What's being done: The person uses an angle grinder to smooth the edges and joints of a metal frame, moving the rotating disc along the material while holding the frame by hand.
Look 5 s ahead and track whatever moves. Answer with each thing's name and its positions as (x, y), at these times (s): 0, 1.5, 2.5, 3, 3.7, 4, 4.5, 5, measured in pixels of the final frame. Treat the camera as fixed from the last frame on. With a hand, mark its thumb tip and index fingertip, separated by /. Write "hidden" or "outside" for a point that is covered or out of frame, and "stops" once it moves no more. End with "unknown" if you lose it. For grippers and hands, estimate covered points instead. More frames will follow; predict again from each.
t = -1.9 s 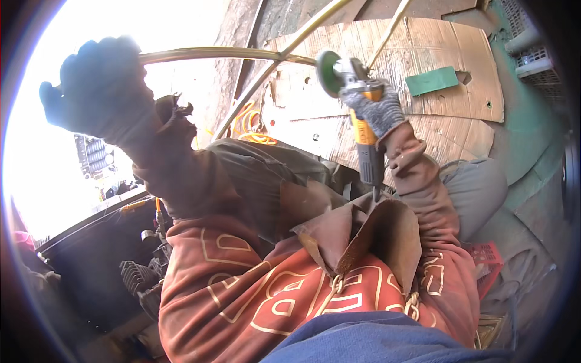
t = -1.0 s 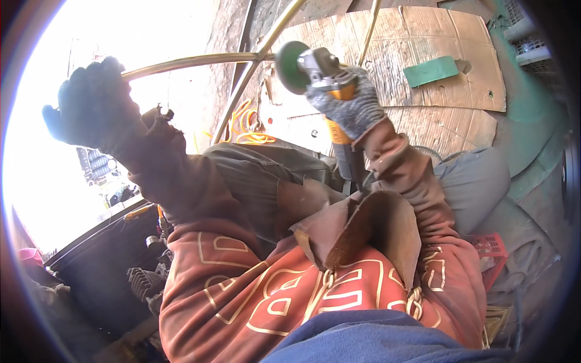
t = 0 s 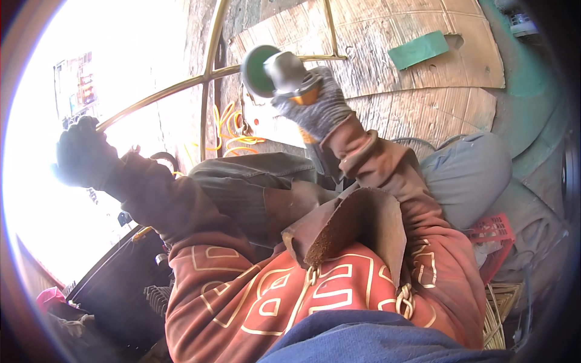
yellow and grey angle grinder: (304, 111) (333, 106) (332, 106) (332, 110) (336, 111) (341, 107) (345, 104) (331, 111)
brass-coloured metal tube frame: (207, 77) (206, 72) (218, 76) (221, 82) (223, 79) (225, 86) (227, 89) (227, 84)
left hand: (83, 129)/(82, 129) (74, 133)/(88, 119) (29, 175)/(54, 164) (27, 198)/(50, 194) (34, 198)/(57, 194) (37, 224)/(61, 214) (33, 226)/(56, 219) (33, 212)/(60, 209)
right hand: (292, 85)/(296, 73) (314, 81)/(324, 70) (304, 90)/(318, 68) (311, 96)/(321, 76) (313, 99)/(322, 76) (318, 95)/(327, 73) (320, 89)/(333, 66) (308, 107)/(318, 74)

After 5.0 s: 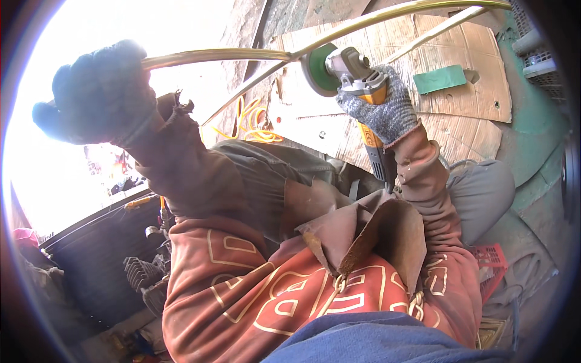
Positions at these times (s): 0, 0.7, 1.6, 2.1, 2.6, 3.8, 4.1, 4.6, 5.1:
yellow and grey angle grinder: (363, 111) (368, 114) (378, 118) (373, 120) (367, 117) (351, 100) (348, 100) (366, 107) (373, 110)
brass-coloured metal tube frame: (291, 56) (275, 51) (268, 51) (267, 49) (255, 51) (286, 27) (297, 29) (293, 33) (298, 29)
left hand: (49, 104)/(82, 112) (67, 86)/(93, 95) (69, 83)/(93, 88) (75, 75)/(96, 81) (79, 76)/(95, 82) outside/(135, 12) unknown
right hand: (344, 102)/(358, 77) (352, 92)/(356, 85) (359, 90)/(363, 87) (369, 87)/(362, 86) (376, 85)/(366, 79) (335, 79)/(354, 64) (330, 81)/(352, 63) (346, 80)/(355, 73) (354, 81)/(366, 75)

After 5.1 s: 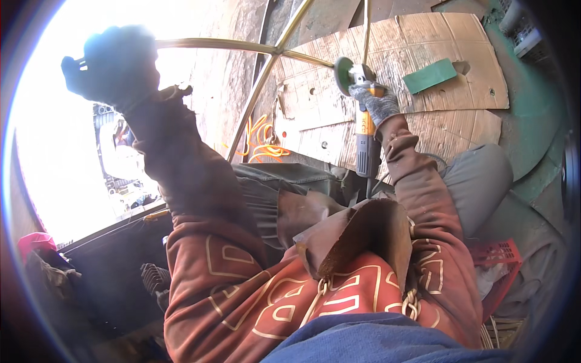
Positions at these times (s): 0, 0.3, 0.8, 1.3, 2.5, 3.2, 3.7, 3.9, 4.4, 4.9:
yellow and grey angle grinder: (364, 115) (355, 111) (366, 115) (359, 118) (355, 118) (355, 114) (354, 112) (341, 114) (330, 114) (325, 113)
brass-coloured metal tube frame: (276, 51) (277, 52) (268, 54) (257, 52) (260, 58) (272, 59) (260, 58) (258, 56) (258, 60) (252, 58)
left hand: (78, 59)/(103, 67) (71, 62)/(101, 69) (80, 64)/(105, 70) (101, 55)/(122, 56) (94, 75)/(116, 74) (82, 81)/(107, 86) (96, 74)/(110, 69) (98, 67)/(115, 62) (96, 67)/(114, 65) (135, 55)/(132, 72)
right hand: (342, 90)/(354, 83) (335, 92)/(350, 83) (346, 92)/(355, 87) (351, 86)/(354, 83) (356, 75)/(351, 74) (342, 95)/(349, 84) (339, 91)/(348, 82) (328, 92)/(338, 78) (319, 90)/(331, 77) (310, 92)/(328, 79)

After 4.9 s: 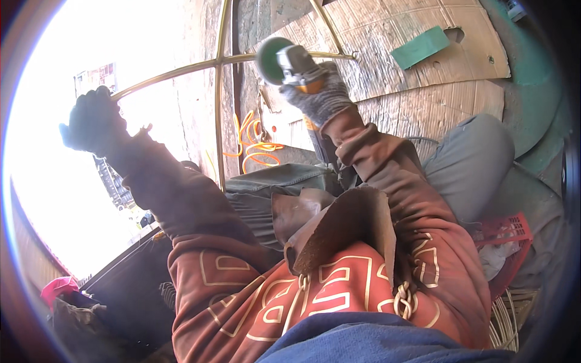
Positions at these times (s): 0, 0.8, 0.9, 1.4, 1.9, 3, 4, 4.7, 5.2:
yellow and grey angle grinder: (309, 105) (340, 103) (313, 109) (320, 111) (317, 112) (333, 104) (337, 104) (347, 101) (329, 105)
brass-coloured metal tube frame: (219, 62) (214, 74) (213, 75) (211, 83) (212, 86) (229, 70) (231, 73) (225, 74) (218, 77)
left hand: (97, 95)/(99, 111) (108, 119)/(108, 123) (110, 117)/(111, 121) (117, 120)/(120, 126) (110, 130)/(114, 132) (68, 150)/(84, 138) (57, 161)/(79, 160) (70, 154)/(86, 149) (73, 151)/(85, 137)
right hand: (289, 86)/(307, 67) (347, 63)/(333, 58) (331, 66)/(318, 65) (326, 71)/(318, 70) (307, 86)/(316, 75) (304, 84)/(318, 62) (310, 68)/(313, 65) (338, 57)/(332, 61) (331, 62)/(315, 60)

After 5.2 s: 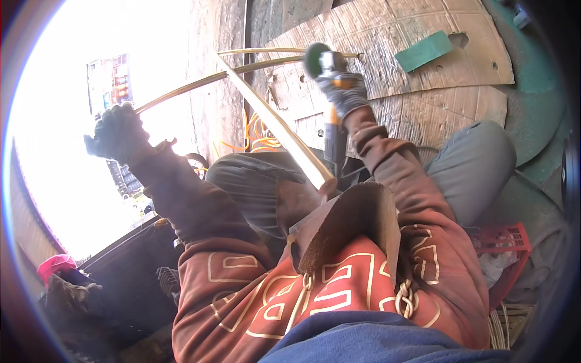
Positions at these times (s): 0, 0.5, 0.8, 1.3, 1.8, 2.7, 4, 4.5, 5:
yellow and grey angle grinder: (334, 104) (331, 106) (344, 106) (350, 104) (403, 66) (467, 65) (462, 73) (462, 77) (490, 30)
brass-coloured metal tube frame: (230, 72) (232, 75) (228, 80) (225, 80) (231, 69) (205, 101) (235, 77) (226, 79) (243, 68)
left hand: (87, 130)/(100, 117) (96, 132)/(106, 120) (101, 132)/(110, 121) (105, 127)/(117, 128) (102, 118)/(121, 108) (89, 118)/(119, 108) (96, 95)/(102, 75) (85, 82)/(102, 70) unknown
right hand: (337, 63)/(323, 60) (339, 69)/(323, 66) (342, 72)/(332, 68) (366, 67)/(352, 69) (431, 28)/(400, 30) (489, 21)/(477, 21) (465, 32)/(453, 27) (503, 47)/(465, 30) (480, 14)/(475, 11)

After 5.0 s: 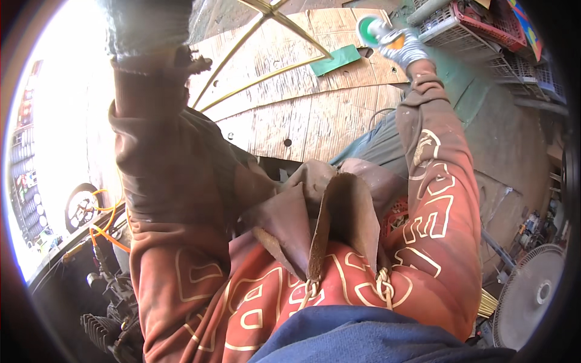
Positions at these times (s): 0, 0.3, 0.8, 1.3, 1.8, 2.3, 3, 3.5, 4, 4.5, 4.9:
yellow and grey angle grinder: (392, 42) (372, 56) (370, 59) (372, 62) (373, 56) (364, 56) (290, 83) (268, 95) (260, 98) (253, 95) (255, 97)
brass-coloured metal tube frame: (231, 21) (262, 11) (285, 6) (283, 6) (275, 7) (261, 6) (179, 43) (131, 79) (176, 55) (185, 53) (187, 48)
right hand: (386, 30)/(382, 28) (361, 59)/(362, 50) (362, 72)/(365, 55) (366, 71)/(366, 57) (356, 59)/(357, 48) (356, 68)/(355, 54) (294, 57)/(284, 61) (264, 85)/(260, 86) (249, 89)/(251, 82) (235, 98)/(239, 80) (241, 95)/(244, 80)

